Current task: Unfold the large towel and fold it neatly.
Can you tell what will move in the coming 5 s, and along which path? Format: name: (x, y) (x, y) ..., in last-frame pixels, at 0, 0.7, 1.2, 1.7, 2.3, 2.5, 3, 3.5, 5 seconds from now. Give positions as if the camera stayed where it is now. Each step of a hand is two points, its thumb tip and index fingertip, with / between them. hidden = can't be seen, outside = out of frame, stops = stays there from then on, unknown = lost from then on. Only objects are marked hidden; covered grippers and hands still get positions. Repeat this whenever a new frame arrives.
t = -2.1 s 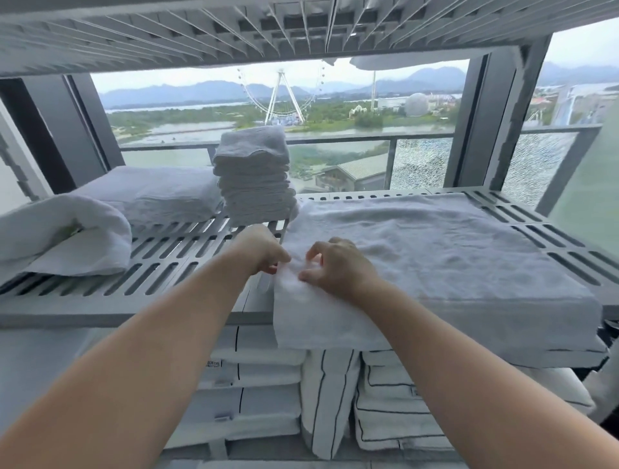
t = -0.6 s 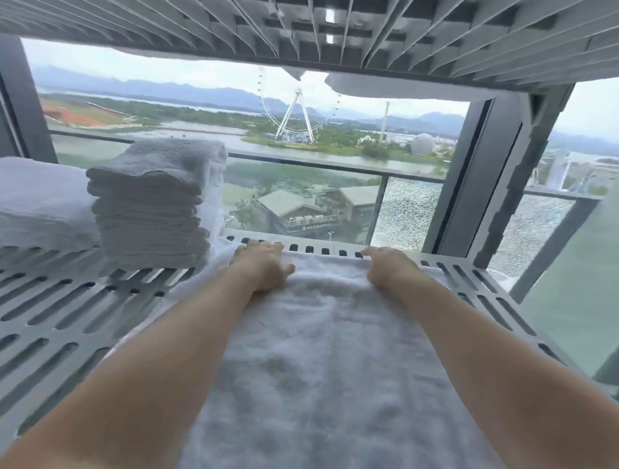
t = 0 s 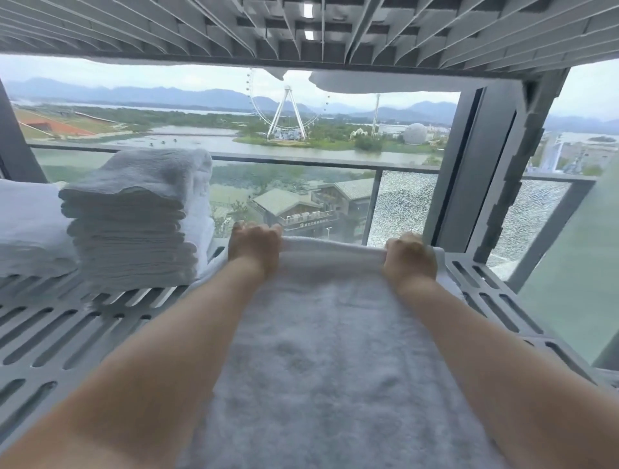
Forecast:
large white towel: (339, 353) (313, 371) (298, 405) (302, 404) (335, 399) (295, 394) (295, 386) (283, 404) (359, 414)
left hand: (267, 245)/(270, 239) (224, 242)/(231, 235) (202, 258)/(219, 253) (169, 300)/(198, 290) (200, 263)/(194, 260) (206, 271)/(205, 242) (187, 240)/(204, 233) (197, 254)/(209, 259) (261, 331)/(312, 316)
right hand: (400, 255)/(395, 255) (419, 274)/(413, 271) (440, 320)/(423, 310) (434, 325)/(418, 328) (202, 293)/(228, 279) (238, 249)/(248, 272) (225, 269)/(236, 290) (179, 319)/(201, 315) (471, 357)/(446, 344)

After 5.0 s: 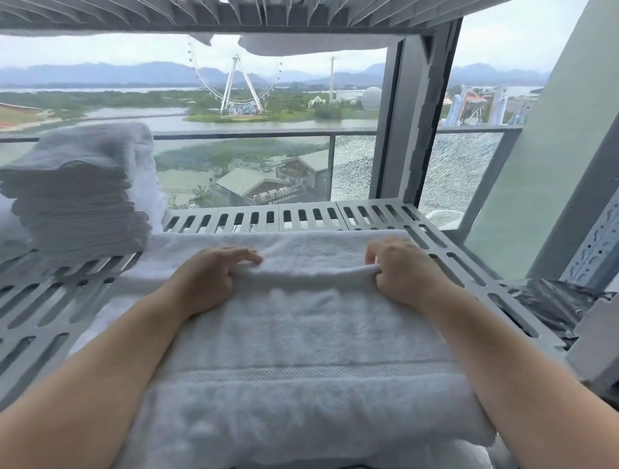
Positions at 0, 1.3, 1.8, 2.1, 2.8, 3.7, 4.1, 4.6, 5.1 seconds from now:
large white towel: (305, 324) (275, 326) (279, 325) (274, 326) (261, 333) (256, 372) (253, 355) (250, 335) (250, 363)
left hand: (216, 274)/(260, 257) (230, 279)/(246, 269) (192, 283)/(205, 280) (180, 287)/(195, 284) (198, 308)/(210, 274) (145, 461)/(189, 414) (105, 360)/(163, 331) (191, 438)/(189, 377) (178, 446)/(186, 416)
right hand: (386, 267)/(369, 263) (311, 268)/(313, 249) (347, 269)/(341, 268) (338, 281)/(334, 280) (302, 326)/(300, 302) (341, 439)/(327, 406) (359, 321)/(342, 303) (327, 331)/(326, 351) outside/(310, 401)

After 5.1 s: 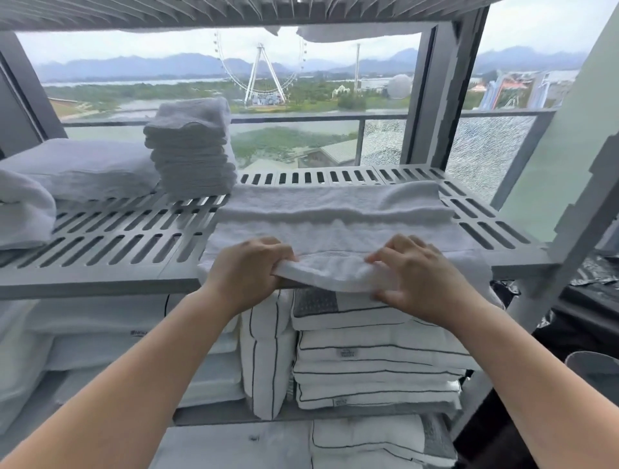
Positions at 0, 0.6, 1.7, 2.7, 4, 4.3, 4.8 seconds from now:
large white towel: (334, 232) (331, 217) (337, 206) (346, 207) (305, 200) (267, 195) (274, 186)
left hand: (296, 269)/(294, 262) (266, 248)/(291, 237) (301, 175)/(297, 179) (374, 196)/(372, 183) (261, 189)/(257, 205) (226, 170)/(242, 186) (225, 158)/(236, 174)
right hand: (369, 295)/(368, 262) (416, 224)/(410, 221) (366, 180)/(368, 183) (410, 183)/(439, 188) (279, 145)/(290, 140) (243, 160)/(253, 168) (238, 157)/(234, 166)

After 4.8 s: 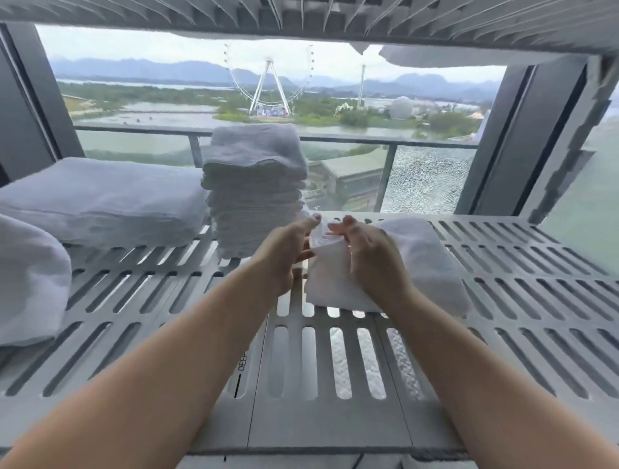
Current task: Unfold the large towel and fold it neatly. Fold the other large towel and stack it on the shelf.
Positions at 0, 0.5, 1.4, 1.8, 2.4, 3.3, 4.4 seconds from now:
large white towel: (392, 263) (382, 262) (397, 251) (391, 250) (333, 247) (109, 134) (155, 166)
large white towel: (31, 280) (31, 280) (31, 280) (31, 280) (31, 280) (31, 280) (5, 285)
left hand: (320, 217)/(331, 238) (311, 230)/(317, 222) (372, 242)/(365, 239) (364, 246)/(358, 238) (292, 241)/(283, 227) (44, 126)/(43, 111) (4, 216)/outside
right hand: (347, 220)/(329, 227) (330, 297)/(340, 251) (436, 271)/(418, 278) (423, 279)/(432, 265) (387, 281)/(393, 248) (126, 154)/(108, 126) (48, 277)/(76, 265)

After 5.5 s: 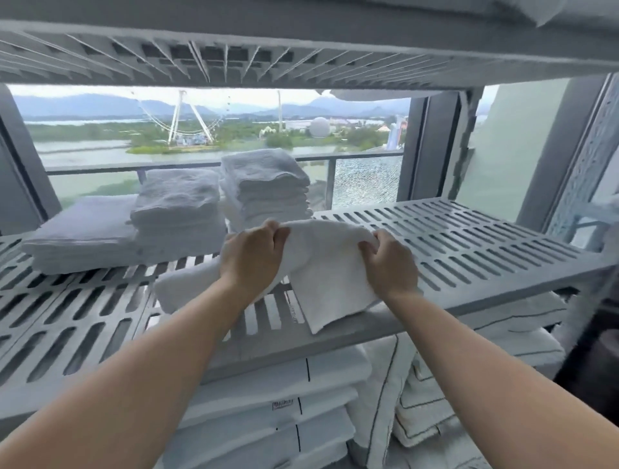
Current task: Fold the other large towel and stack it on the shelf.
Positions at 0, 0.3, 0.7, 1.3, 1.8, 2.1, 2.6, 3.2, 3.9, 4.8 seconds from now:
large white towel: (309, 266) (399, 239) (445, 226) (439, 224) (441, 218) (477, 255) (459, 270) (444, 254) (440, 238) (450, 236)
left hand: (285, 223)/(275, 241) (381, 199)/(370, 216) (432, 192)/(420, 208) (447, 254)/(422, 230) (403, 229)/(410, 229) (412, 217)/(425, 221) (396, 206)/(393, 229) (424, 226)/(421, 228) (416, 230)/(399, 225) (399, 232)/(392, 225)
right hand: (367, 240)/(369, 247) (445, 214)/(439, 217) (482, 182)/(477, 189) (437, 228)/(435, 229) (439, 226)/(456, 230) (445, 248)/(450, 250) (431, 233)/(440, 224) (460, 240)/(463, 246) (439, 221)/(427, 208) (453, 228)/(457, 225)

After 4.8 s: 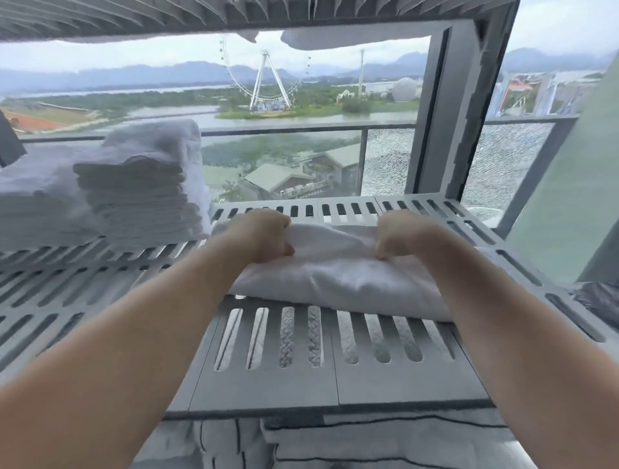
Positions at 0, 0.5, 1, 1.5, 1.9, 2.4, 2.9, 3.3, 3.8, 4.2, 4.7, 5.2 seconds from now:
large white towel: (343, 271) (324, 276) (309, 348) (321, 391) (311, 375) (327, 324) (343, 269) (337, 275) (336, 302) (340, 308) (341, 306) (344, 286)
left hand: (291, 249)/(278, 238) (259, 248)/(243, 239) (213, 402)/(213, 381) (214, 468)/(179, 425) (221, 301)/(195, 305) (268, 219)/(276, 220) (265, 162)/(275, 163) (252, 181)/(259, 183) (247, 198)/(253, 199) (256, 234)/(257, 233) (247, 235)/(258, 237) (307, 217)/(299, 205)
right hand: (384, 252)/(389, 248) (433, 252)/(420, 256) (424, 426)/(419, 377) outside/(435, 468) (413, 338)/(405, 320) (428, 224)/(424, 218) (408, 170)/(401, 178) (406, 187)/(401, 187) (428, 204)/(415, 201) (430, 231)/(422, 213) (430, 212)/(430, 210) (383, 214)/(388, 205)

